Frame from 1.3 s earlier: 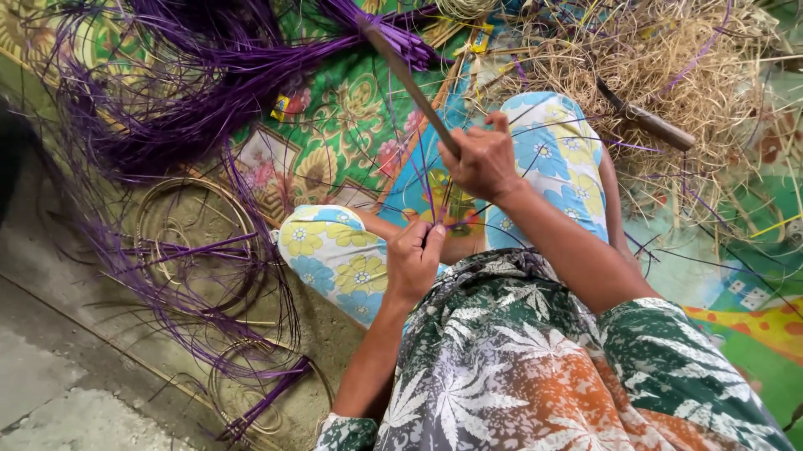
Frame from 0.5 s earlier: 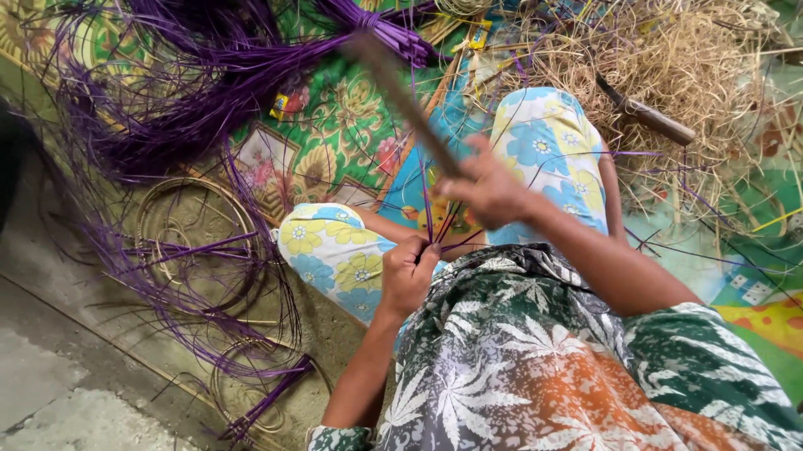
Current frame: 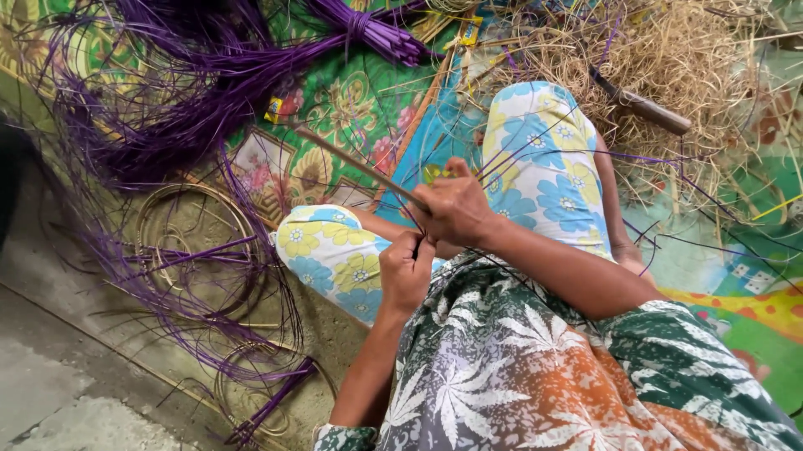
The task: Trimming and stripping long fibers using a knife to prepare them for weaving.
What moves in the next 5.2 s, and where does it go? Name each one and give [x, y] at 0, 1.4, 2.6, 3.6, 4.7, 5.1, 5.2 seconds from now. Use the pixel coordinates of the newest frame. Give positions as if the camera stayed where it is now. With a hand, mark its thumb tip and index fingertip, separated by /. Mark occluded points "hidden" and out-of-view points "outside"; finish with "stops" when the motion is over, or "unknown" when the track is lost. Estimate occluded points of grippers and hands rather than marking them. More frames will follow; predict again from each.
knife with long flat wooden handle: [374, 175] [432, 276] [556, 42] [442, 81] [430, 95] [540, 52] [504, 56]
small bunch of long purple fibers: [442, 225] [442, 226] [441, 212] [454, 223] [463, 226] [443, 196] [450, 176]
left hand: [427, 231]/[428, 258] [418, 244]/[420, 258] [419, 260]/[414, 275] [444, 255]/[435, 279] [433, 261]/[422, 283] [379, 243]/[362, 239] [370, 217]/[338, 202]
right hand: [415, 200]/[427, 206] [413, 251]/[416, 244] [531, 77]/[524, 85] [461, 120]/[477, 127] [456, 136]/[468, 141] [539, 84]/[544, 97] [519, 104]/[525, 116]

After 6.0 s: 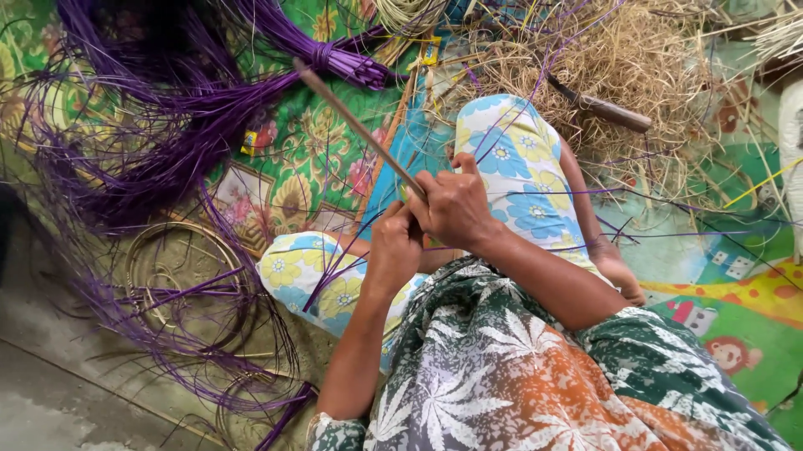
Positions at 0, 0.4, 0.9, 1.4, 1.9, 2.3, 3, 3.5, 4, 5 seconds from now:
knife with long flat wooden handle: [374, 144] [379, 137] [493, 55] [353, 168] [382, 111] [494, 56] [390, 217] [416, 109] [555, 35] [428, 81]
small bunch of long purple fibers: [417, 215] [422, 214] [446, 225] [408, 238] [417, 223] [440, 238] [413, 249] [419, 236] [428, 250] [432, 237]
left hand: [421, 217]/[430, 229] [423, 209]/[429, 223] [432, 262]/[432, 267] [405, 231]/[407, 249] [412, 240]/[414, 253] [422, 278]/[423, 284] [393, 251]/[391, 256] [403, 248]/[407, 254] [394, 291]/[398, 294] [420, 279]/[421, 290]
right hand: [407, 190]/[423, 193] [411, 172]/[426, 182] [492, 77]/[497, 98] [392, 215]/[402, 221] [408, 155]/[422, 164] [491, 80]/[496, 95] [404, 226]/[407, 223] [422, 149]/[434, 159] [545, 51]/[544, 61] [441, 124]/[455, 128]

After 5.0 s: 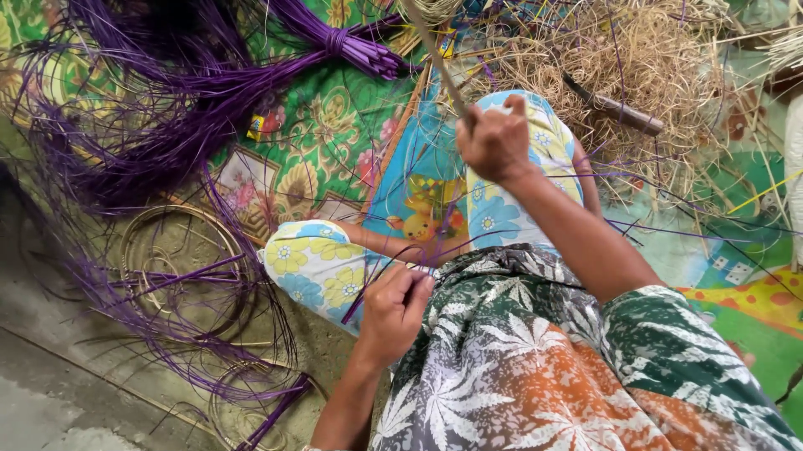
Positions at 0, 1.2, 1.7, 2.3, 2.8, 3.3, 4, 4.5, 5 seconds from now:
knife with long flat wooden handle: [445, 78] [370, 144] [393, 116] [506, 50] [344, 172] [392, 95] [390, 131] [366, 245] [544, 38]
small bunch of long purple fibers: [442, 236] [415, 220] [423, 213] [427, 235] [397, 232] [414, 230] [391, 227] [397, 243] [415, 241]
left hand: [430, 276]/[430, 288] [414, 220]/[417, 232] [420, 223]/[423, 233] [403, 274]/[404, 278] [395, 232]/[399, 244] [404, 251]/[408, 263] [369, 246]/[373, 249] [384, 248]/[383, 252] [393, 280]/[396, 283]
right hand: [456, 122]/[470, 127] [403, 191]/[416, 187] [418, 154]/[431, 163] [501, 69]/[504, 86] [382, 220]/[395, 218] [414, 143]/[423, 145] [406, 199]/[400, 175] [377, 237]/[373, 223] [522, 58]/[522, 74]

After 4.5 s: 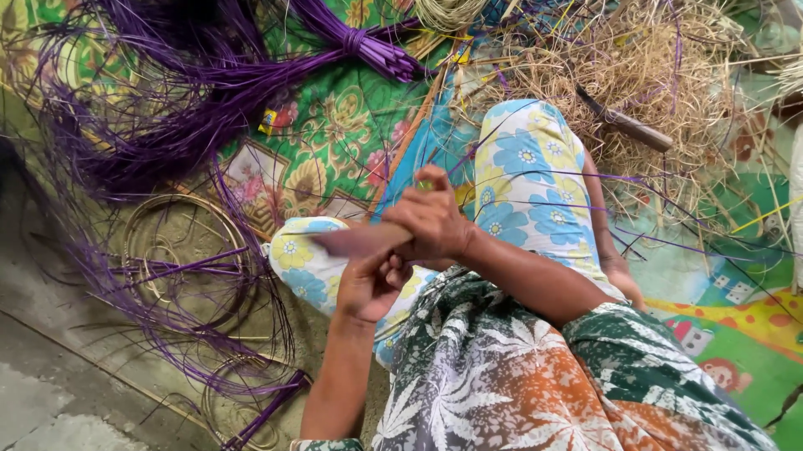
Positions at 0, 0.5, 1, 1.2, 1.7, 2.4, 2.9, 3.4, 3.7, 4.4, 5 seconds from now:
knife with long flat wooden handle: [374, 238] [562, 42] [376, 135] [352, 166] [488, 65] [420, 110] [392, 136] [428, 90] [521, 63] [379, 158] [509, 62]
small bunch of long purple fibers: [404, 238] [422, 238] [405, 233] [398, 233] [414, 248] [436, 186] [425, 202] [442, 206] [442, 233] [418, 224] [438, 231]
left hand: [389, 243]/[388, 246] [398, 275]/[400, 278] [405, 238]/[406, 242] [401, 238]/[405, 244] [403, 287]/[405, 303] [430, 196]/[436, 189] [434, 218]/[431, 222] [440, 222]/[438, 234] [428, 265]/[430, 266] [425, 227]/[430, 240] [426, 264]/[429, 272]
right hand: [386, 230]/[381, 216] [539, 60]/[537, 77] [412, 202]/[414, 206] [387, 219]/[402, 220] [484, 103]/[493, 108] [448, 159]/[453, 160] [421, 177]/[434, 179] [449, 141]/[460, 149] [521, 86]/[526, 97] [405, 210]/[421, 213] [513, 93]/[520, 99]

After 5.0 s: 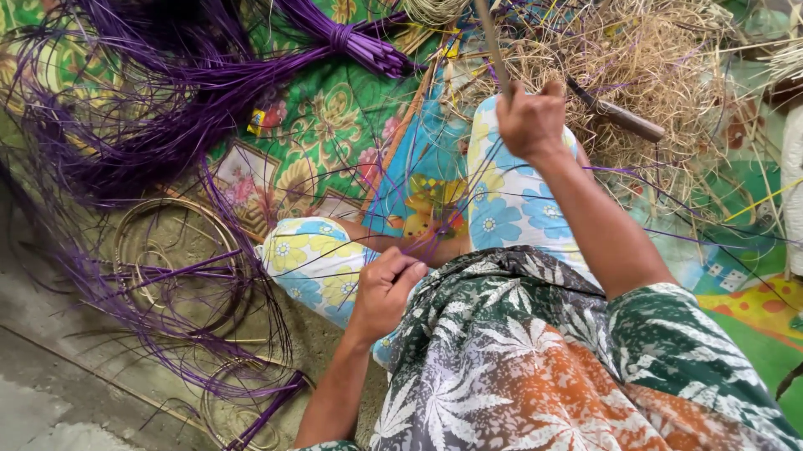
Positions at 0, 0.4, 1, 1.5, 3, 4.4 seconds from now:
knife with long flat wooden handle: [498, 60] [433, 96] [424, 112] [579, 43] [495, 75] [434, 99]
small bunch of long purple fibers: [433, 232] [422, 224] [424, 230] [424, 244] [422, 212] [460, 188]
left hand: [421, 266]/[425, 274] [401, 242]/[404, 245] [410, 237]/[414, 247] [401, 274]/[405, 278] [292, 207]/[272, 178] [465, 193]/[466, 202]
right hand: [503, 91]/[511, 97] [458, 156]/[455, 154] [431, 156]/[438, 160] [561, 55]/[559, 70] [498, 119]/[508, 119] [457, 142]/[471, 142]

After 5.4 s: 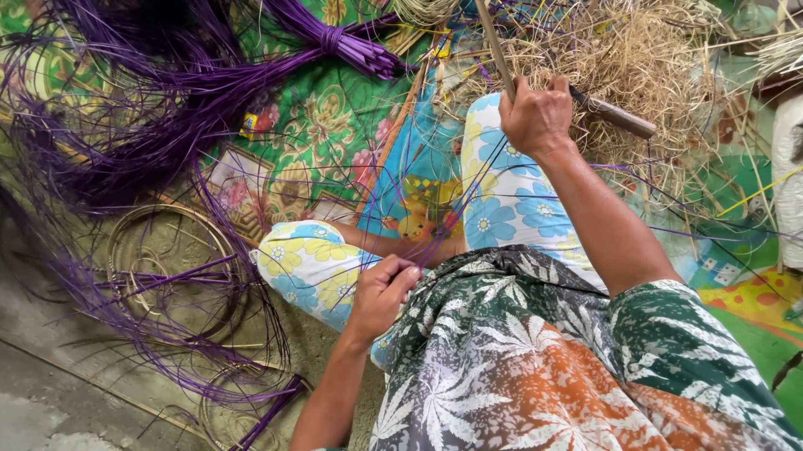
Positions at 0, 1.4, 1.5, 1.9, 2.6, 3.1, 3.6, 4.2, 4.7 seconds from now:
knife with long flat wooden handle: [499, 60] [361, 258] [364, 235] [461, 82] [605, 33] [355, 134] [608, 31] [421, 193] [431, 170]
small bunch of long purple fibers: [442, 228] [418, 233] [414, 247] [425, 241] [396, 249] [404, 240] [403, 228] [410, 244] [407, 242]
left hand: [413, 271]/[420, 278] [386, 258]/[395, 271] [391, 253]/[400, 261] [405, 267]/[411, 275] [362, 302]/[365, 308] [400, 250]/[400, 266] [68, 284]/[90, 304] [390, 279]/[360, 263] [381, 272]/[376, 263]
right hand: [508, 86]/[515, 95] [388, 255]/[386, 240] [394, 237]/[385, 222] [447, 113]/[460, 129] [581, 30]/[576, 27] [394, 195]/[409, 198] [587, 53]/[584, 57] [437, 250]/[449, 255] [409, 219]/[417, 208]

